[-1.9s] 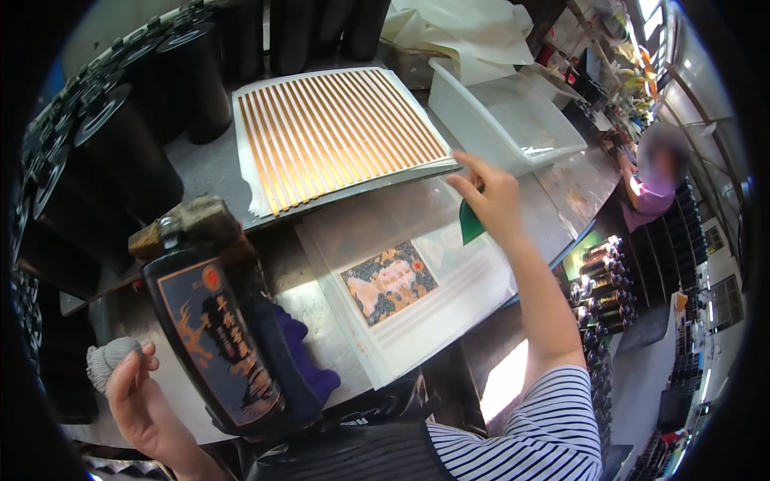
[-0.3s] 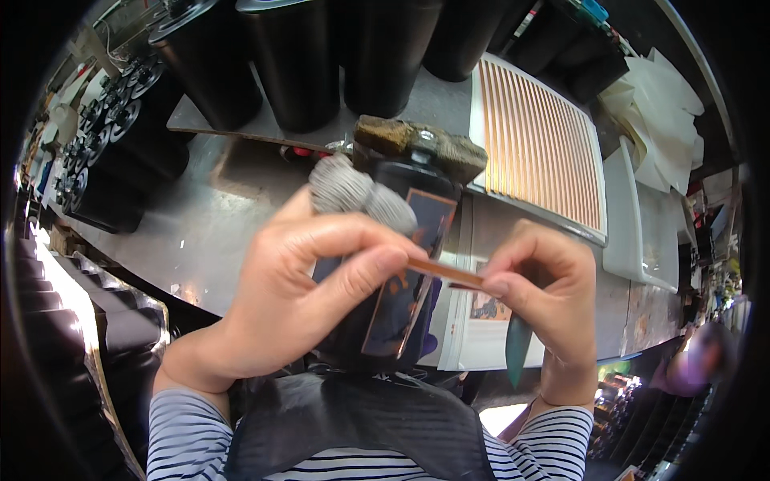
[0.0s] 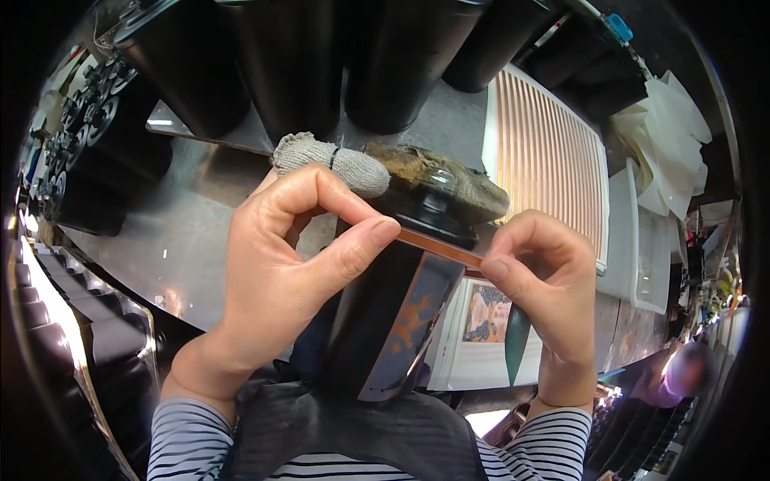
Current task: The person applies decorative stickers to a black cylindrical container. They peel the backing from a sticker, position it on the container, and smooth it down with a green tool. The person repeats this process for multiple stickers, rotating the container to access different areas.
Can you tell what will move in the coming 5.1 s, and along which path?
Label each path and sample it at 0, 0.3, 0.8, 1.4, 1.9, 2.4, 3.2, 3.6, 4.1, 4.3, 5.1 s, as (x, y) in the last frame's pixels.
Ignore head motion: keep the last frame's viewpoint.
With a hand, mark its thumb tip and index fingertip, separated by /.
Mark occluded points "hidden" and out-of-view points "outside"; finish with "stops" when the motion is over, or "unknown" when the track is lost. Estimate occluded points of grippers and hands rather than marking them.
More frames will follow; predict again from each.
thin gold sticker strip: (439, 249) (430, 237) (431, 238) (454, 245) (450, 241) (477, 245) (482, 247) (475, 247) (434, 226) (473, 244) (457, 237)
green plastic scraper: (516, 340) (511, 323) (508, 321) (506, 321) (515, 317) (522, 323) (531, 325) (531, 327) (526, 326) (536, 324) (532, 322)
left hand: (387, 230)/(373, 232) (381, 217)/(366, 218) (382, 213)/(375, 187) (387, 254)/(387, 186) (402, 312)/(393, 217) (404, 322)/(440, 249) (446, 339)/(449, 220) (398, 315)/(437, 242) (429, 344)/(361, 200) (392, 313)/(433, 240) (391, 322)/(396, 224)
right hand: (480, 266)/(488, 261) (473, 252)/(482, 249) (467, 250)/(488, 250) (469, 249)/(497, 249) (495, 229)/(497, 253) (500, 235)/(492, 249) (505, 245)/(499, 247) (509, 250)/(505, 257) (501, 253)/(502, 255) (516, 252)/(513, 257) (515, 250)/(518, 255)

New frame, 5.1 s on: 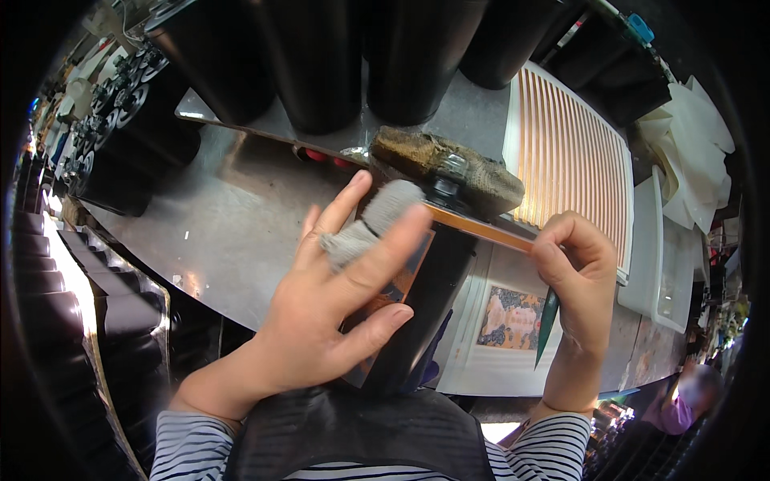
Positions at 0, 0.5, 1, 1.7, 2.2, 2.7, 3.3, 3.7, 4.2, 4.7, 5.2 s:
black cylindrical bottle with decorative label: (411, 295) (407, 291) (414, 299) (408, 289) (421, 290) (419, 293) (396, 287) (406, 293) (408, 287) (399, 288) (412, 294)
thin gold sticker strip: (469, 225) (462, 214) (493, 237) (453, 221) (478, 224) (469, 226) (435, 209) (470, 227) (460, 221) (438, 208) (468, 226)
green plastic scraper: (546, 322) (554, 328) (543, 324) (520, 320) (519, 321) (506, 320) (447, 376) (441, 376) (522, 346) (523, 238) (534, 284)
left hand: (397, 310)/(406, 207) (427, 316)/(482, 246) (385, 295)/(454, 238) (402, 295)/(396, 195) (410, 295)/(442, 204) (401, 298)/(432, 212) (418, 304)/(378, 177) (381, 286)/(441, 224) (413, 299)/(441, 205) (408, 303)/(412, 198) (397, 302)/(444, 218)
right hand: (530, 244)/(534, 250) (553, 239)/(537, 251) (532, 246)/(526, 254) (504, 238)/(505, 243) (510, 231)/(508, 241) (482, 233)/(489, 240) (458, 300)/(467, 250) (454, 323)/(473, 265) (524, 278)/(501, 259) (547, 223)/(571, 185) (547, 267)/(569, 252)

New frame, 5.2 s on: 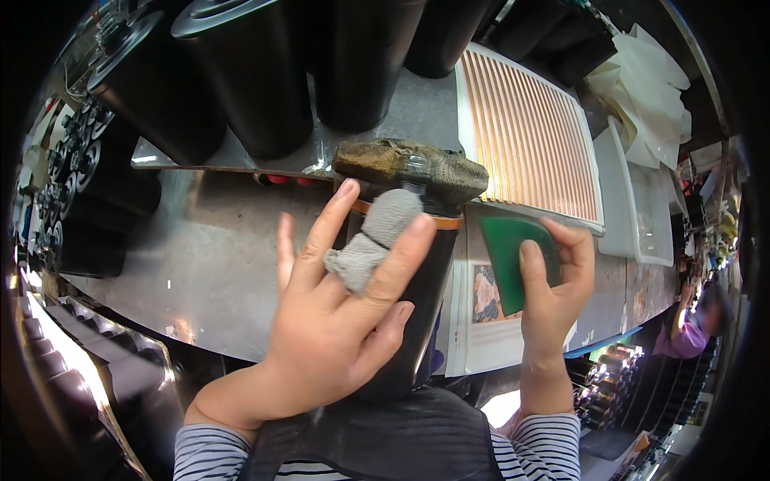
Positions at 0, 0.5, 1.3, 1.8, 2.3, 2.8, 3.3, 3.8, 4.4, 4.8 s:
black cylindrical bottle with decorative label: (403, 295) (391, 287) (388, 296) (388, 296) (388, 296) (388, 296) (388, 296) (388, 296) (402, 289) (407, 283)
thin gold sticker strip: (443, 222) (403, 210) (434, 140) stops
thin gold sticker strip: hidden hidden hidden (577, 307) (439, 428) (387, 400) (385, 386) (386, 376) (395, 376) (402, 384)
green plastic scraper: (515, 259) (487, 261) (587, 269) (555, 339) (482, 439) (460, 433) (436, 426) (435, 419) stops
left hand: (390, 306)/(419, 219) (387, 297)/(338, 195) (446, 345)/(447, 288) (517, 381)/(525, 360) (422, 440)/(431, 425) (348, 404)/(345, 403) (343, 380)/(332, 380) (337, 369)/(329, 341) (360, 387)/(347, 333) (354, 402)/(376, 389)
right hand: (524, 240)/(542, 222) (477, 263)/(491, 242) (586, 231)/(602, 208) (548, 367)/(557, 365) (437, 416)/(424, 393) (410, 404)/(420, 395) (408, 386)/(427, 383) (409, 379)/(434, 377) stops

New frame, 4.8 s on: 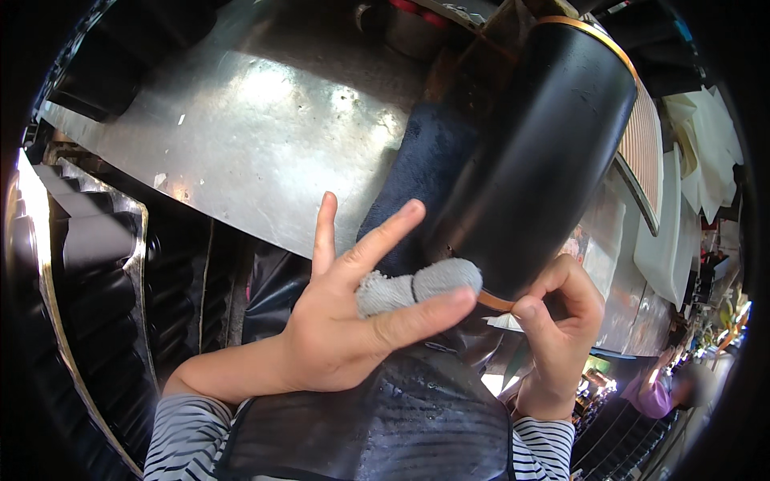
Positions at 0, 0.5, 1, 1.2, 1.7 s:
black cylindrical bottle with decorative label: (535, 162) (528, 153) (517, 151) (513, 152) (499, 146)
thin gold sticker strip: (594, 35) (594, 35) (594, 35) (594, 35) outside
thin gold sticker strip: (494, 302) (495, 290) (472, 282) (480, 286) (461, 289)
left hand: (411, 319)/(468, 297) (416, 312)/(465, 292) (405, 280)/(451, 247) (401, 300)/(450, 285) (445, 279)/(434, 145)
right hand: (503, 301)/(527, 303) (520, 284)/(525, 295) (546, 261)/(524, 285) (539, 260)/(518, 286) (509, 305)/(515, 299)

